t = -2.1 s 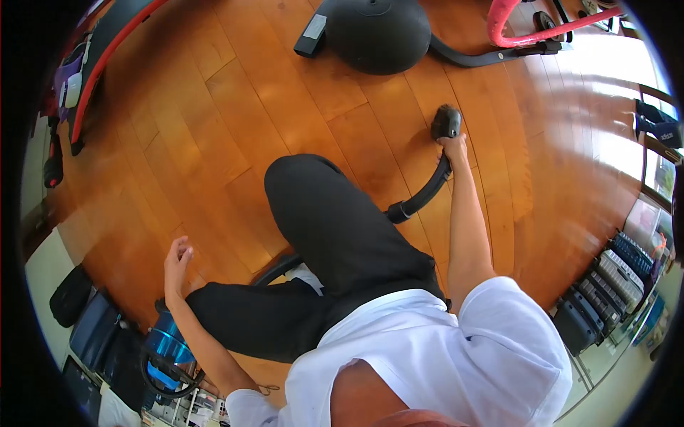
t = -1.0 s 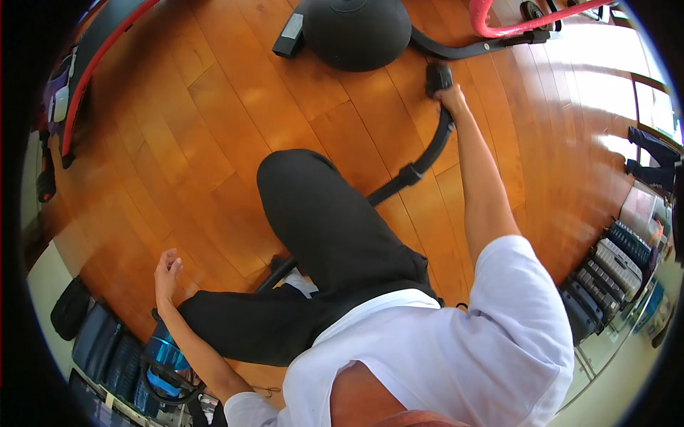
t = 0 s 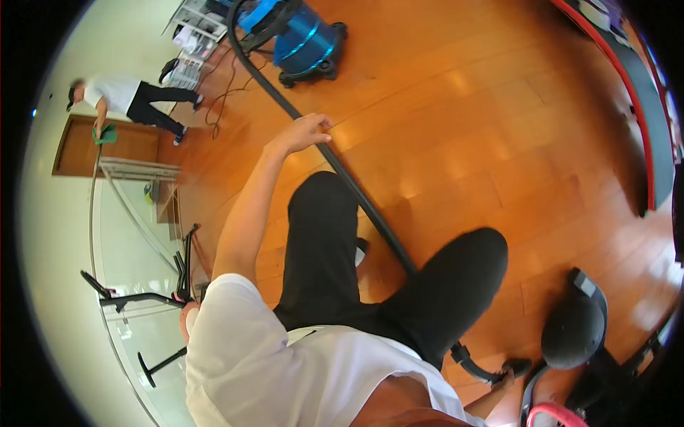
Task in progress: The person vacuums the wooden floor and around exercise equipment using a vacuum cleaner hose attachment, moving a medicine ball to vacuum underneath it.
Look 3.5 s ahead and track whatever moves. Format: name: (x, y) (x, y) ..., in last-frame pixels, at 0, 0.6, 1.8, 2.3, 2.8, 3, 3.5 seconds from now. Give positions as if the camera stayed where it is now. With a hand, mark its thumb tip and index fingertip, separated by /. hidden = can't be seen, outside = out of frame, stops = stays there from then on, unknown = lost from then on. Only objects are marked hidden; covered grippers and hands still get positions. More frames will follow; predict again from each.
black vacuum hose with brush attachment: (513, 369) hidden (525, 311) (546, 327) (547, 303) (544, 289) (508, 193)
blue canister vacuum cleaner: (297, 38) (289, 39) (294, 48) (303, 81) (322, 95) (314, 95) (310, 110)
left hand: (328, 140)/(329, 124) (255, 18)/(240, 9) (258, 8)/(245, 9) (247, 42)/(242, 31) (242, 52)/(238, 41) (234, 47)/(230, 42) (200, 62)/(214, 39)
right hand: (510, 366)/(509, 369) (520, 334)/(521, 336) (488, 318)/(508, 327) (511, 331)/(527, 340) (501, 326)/(537, 315) (500, 317)/(536, 299) (468, 251)/(515, 223)

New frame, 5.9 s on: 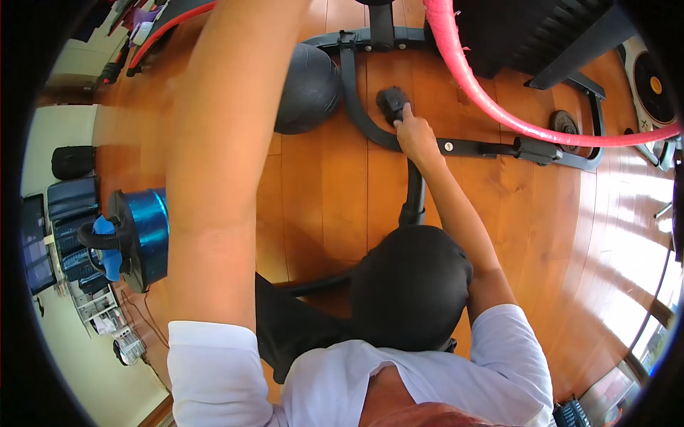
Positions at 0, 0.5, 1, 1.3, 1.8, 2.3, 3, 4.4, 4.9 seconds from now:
black vacuum hose with brush attachment: hidden hidden hidden (373, 64) (402, 67) (427, 66) (430, 66) (449, 83) (474, 97)

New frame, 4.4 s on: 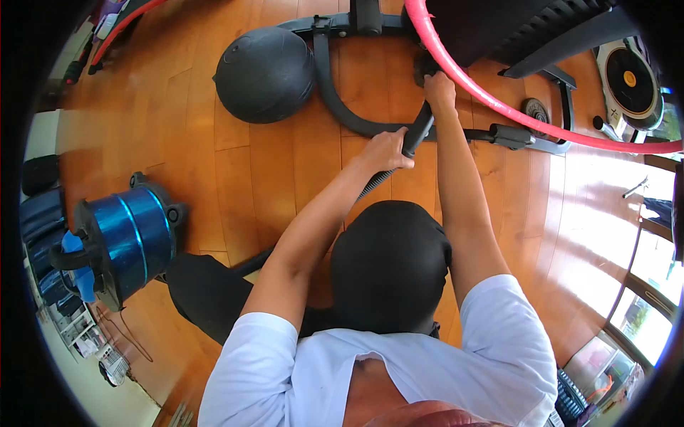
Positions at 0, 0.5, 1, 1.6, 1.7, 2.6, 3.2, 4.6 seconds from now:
black vacuum hose with brush attachment: (427, 70) (452, 85) (424, 69) (402, 67) (367, 63) (343, 85) (349, 92) (373, 123)
left hand: (410, 166)/(407, 143) (418, 172)/(419, 148) (402, 165)/(398, 140) (393, 169)/(387, 143) (380, 171)/(371, 148) (386, 190)/(372, 175) (382, 195)/(369, 181) (396, 237)/(384, 213)
right hand: (426, 78)/(437, 82) (449, 89)/(463, 93) (418, 76)/(432, 78) (400, 75)/(414, 76) (369, 76)/(384, 73) (348, 100)/(361, 87) (353, 110)/(366, 91) (380, 162)/(391, 133)

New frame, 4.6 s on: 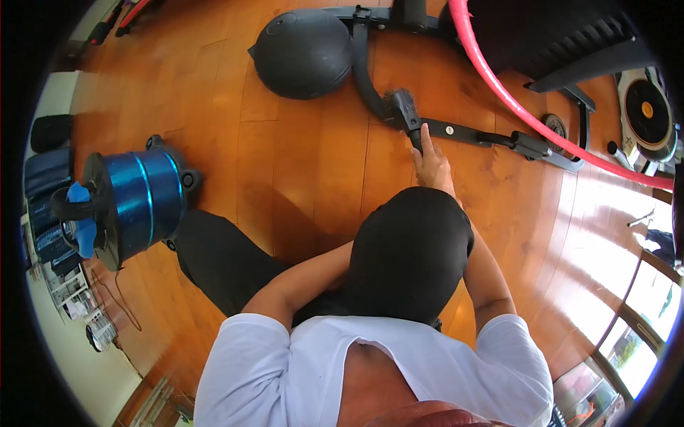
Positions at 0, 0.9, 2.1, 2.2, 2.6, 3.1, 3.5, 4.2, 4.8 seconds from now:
black vacuum hose with brush attachment: (405, 112) (441, 123) (454, 83) (419, 66) (454, 69) (389, 52) (384, 75) (470, 120) (446, 108)
left hand: (413, 225)/(404, 201) (417, 231)/(411, 207) (424, 176)/(427, 155) (411, 167)/(410, 143) (430, 154)/(428, 128) (412, 148)/(400, 129) (432, 178)/(422, 159) (431, 214)/(432, 204) (365, 139)/(366, 132)
right hand: (407, 151)/(420, 124) (441, 160)/(455, 141) (445, 93)/(457, 96) (417, 78)/(427, 80) (445, 74)/(456, 80) (389, 64)/(399, 62) (389, 93)/(398, 77) (474, 144)/(483, 130) (459, 133)/(461, 111)

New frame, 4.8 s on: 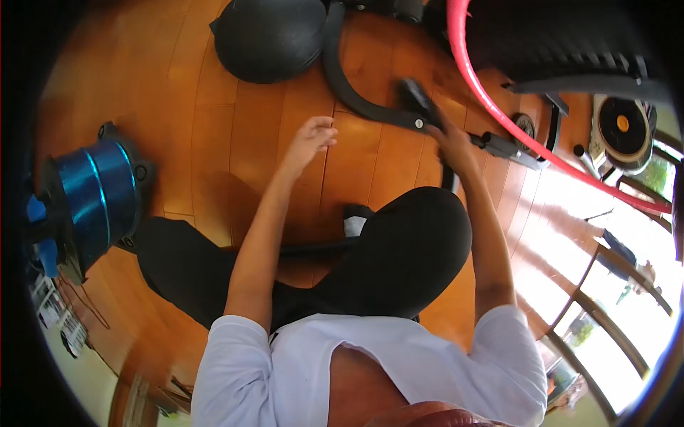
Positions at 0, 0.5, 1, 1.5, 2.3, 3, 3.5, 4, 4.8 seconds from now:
black vacuum hose with brush attachment: (421, 104) (345, 119) (316, 100) (312, 128) (369, 153) (329, 165) (349, 157) (349, 137) (321, 101)
black medicine ball: (269, 37) (269, 37) (269, 37) (269, 37) (269, 37) (269, 37) (269, 37) (271, 32) (253, 80)
left hand: (330, 130)/(331, 122) (242, 158)/(241, 151) (212, 244)/(208, 233) (336, 245)/(317, 211) (390, 243)/(378, 226) (293, 267)/(294, 238) (302, 243)/(251, 179) outside (250, 55)/(223, 46)
right hand: (432, 132)/(436, 109) (384, 149)/(378, 118) (334, 118)/(334, 90) (303, 126)/(317, 116) (376, 165)/(388, 149) (317, 160)/(332, 157) (347, 161)/(348, 162) (346, 154)/(356, 148) (320, 136)/(340, 111)

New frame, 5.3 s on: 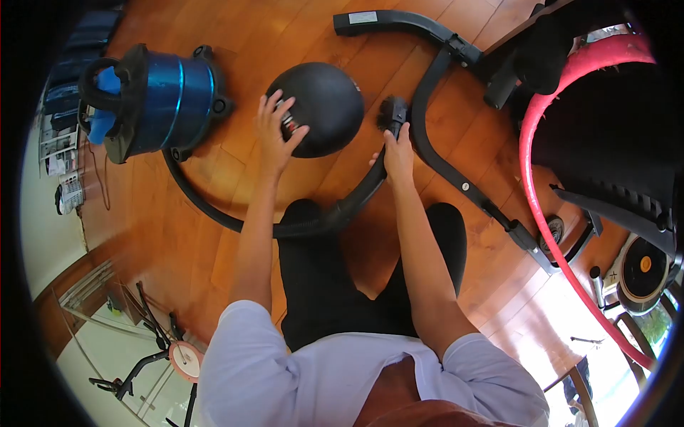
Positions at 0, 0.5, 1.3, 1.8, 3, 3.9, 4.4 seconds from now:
black vacuum hose with brush attachment: (393, 115) (407, 57) (390, 56) (320, 57) (389, 62) (400, 79) (397, 106)
black medicine ball: (315, 109) (303, 118) (298, 117) (297, 114) (295, 113) (296, 112) (304, 101)
left hand: (309, 121)/(295, 99) (284, 97)/(267, 83) (264, 95)/(256, 86) (258, 90)/(254, 82) (255, 90)/(252, 82) (255, 85)/(254, 79) (287, 59)/(269, 61)
right hand: (385, 134)/(406, 125) (399, 69)/(420, 63) (387, 66)/(398, 63) (326, 67)/(340, 61) (387, 74)/(398, 76) (394, 85)/(407, 88) (394, 119)/(405, 119)

